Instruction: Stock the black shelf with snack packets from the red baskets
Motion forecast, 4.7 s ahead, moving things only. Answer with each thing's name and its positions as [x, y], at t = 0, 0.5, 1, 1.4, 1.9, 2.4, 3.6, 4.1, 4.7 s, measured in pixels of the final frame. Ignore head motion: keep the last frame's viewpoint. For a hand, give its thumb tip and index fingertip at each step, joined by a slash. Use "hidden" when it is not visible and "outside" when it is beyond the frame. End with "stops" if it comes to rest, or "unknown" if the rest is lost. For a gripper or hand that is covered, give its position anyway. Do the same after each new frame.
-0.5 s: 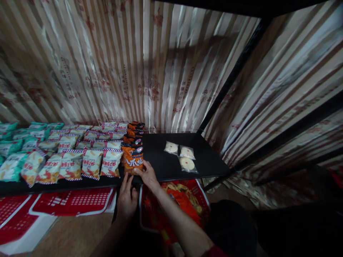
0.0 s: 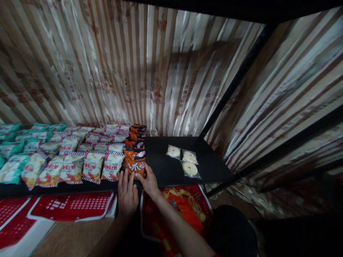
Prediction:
left hand: [134, 185]/[133, 173] [135, 175]/[133, 165] [133, 171]/[130, 162] stops
right hand: [137, 174]/[141, 162] [139, 175]/[141, 164] [143, 174]/[142, 163] [148, 150]/[148, 146] [144, 145]/[142, 141] [143, 146]/[142, 144] [144, 144]/[142, 143] [146, 144]/[143, 144] [142, 147]/[141, 145]

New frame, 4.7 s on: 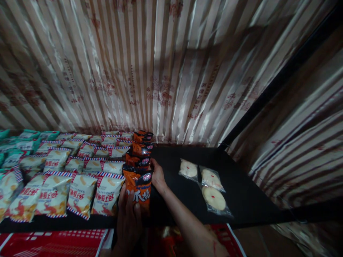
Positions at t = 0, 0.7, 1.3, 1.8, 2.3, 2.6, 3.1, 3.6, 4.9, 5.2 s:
left hand: [135, 205]/[133, 192] [135, 204]/[133, 191] [135, 203]/[132, 190] [134, 203]/[131, 188] [136, 202]/[131, 189] [135, 204]/[130, 192] [138, 209]/[139, 197] [137, 206]/[137, 194] stops
right hand: [146, 164]/[145, 161] [148, 164]/[148, 157] [144, 176]/[143, 174] [146, 173]/[145, 168] [145, 202]/[152, 182] [143, 203]/[146, 192] [141, 199]/[144, 189] [152, 192]/[147, 183] [152, 167]/[147, 156] [154, 163]/[149, 154]

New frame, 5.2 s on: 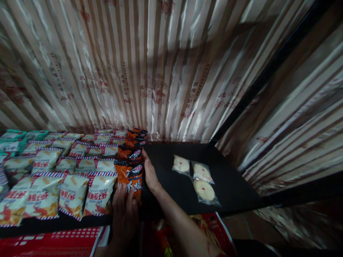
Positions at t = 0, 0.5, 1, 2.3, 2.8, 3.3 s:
left hand: [132, 200]/[133, 189] [132, 200]/[133, 189] [133, 199]/[133, 189] outside/[176, 255] outside outside
right hand: [148, 160]/[143, 151] [150, 153]/[143, 147] [150, 149]/[145, 143] outside outside outside

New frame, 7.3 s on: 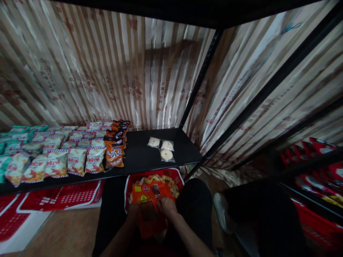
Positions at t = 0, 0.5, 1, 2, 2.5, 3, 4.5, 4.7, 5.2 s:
flat orange spicy strip packet: [147, 208] [147, 199] [151, 185] [155, 167] [150, 163] [146, 159] [144, 143] [146, 142] [149, 141]
right hand: [159, 201]/[158, 203] [159, 197]/[157, 201] [160, 184]/[155, 187] [162, 163]/[157, 162] [150, 166]/[148, 160] [144, 173]/[144, 160] [150, 139]/[151, 141] [151, 138]/[152, 140] [155, 137]/[155, 138]

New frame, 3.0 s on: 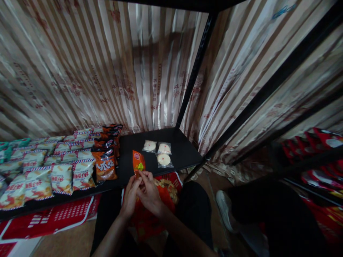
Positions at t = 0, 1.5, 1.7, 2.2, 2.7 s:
flat orange spicy strip packet: [139, 170] [137, 150] [140, 148] [143, 146] [136, 140]
left hand: [140, 178]/[141, 175] [134, 156]/[132, 152] [136, 155]/[134, 151] [138, 154]/[135, 148] [129, 147]/[127, 143]
right hand: [137, 187]/[137, 171] [143, 146]/[145, 146] [145, 144]/[146, 145] [149, 142]/[150, 143] [142, 141]/[143, 134]

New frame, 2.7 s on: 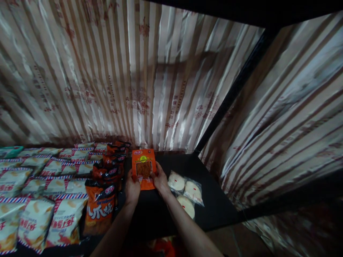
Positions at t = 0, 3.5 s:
left hand: [134, 177]/[132, 169] outside

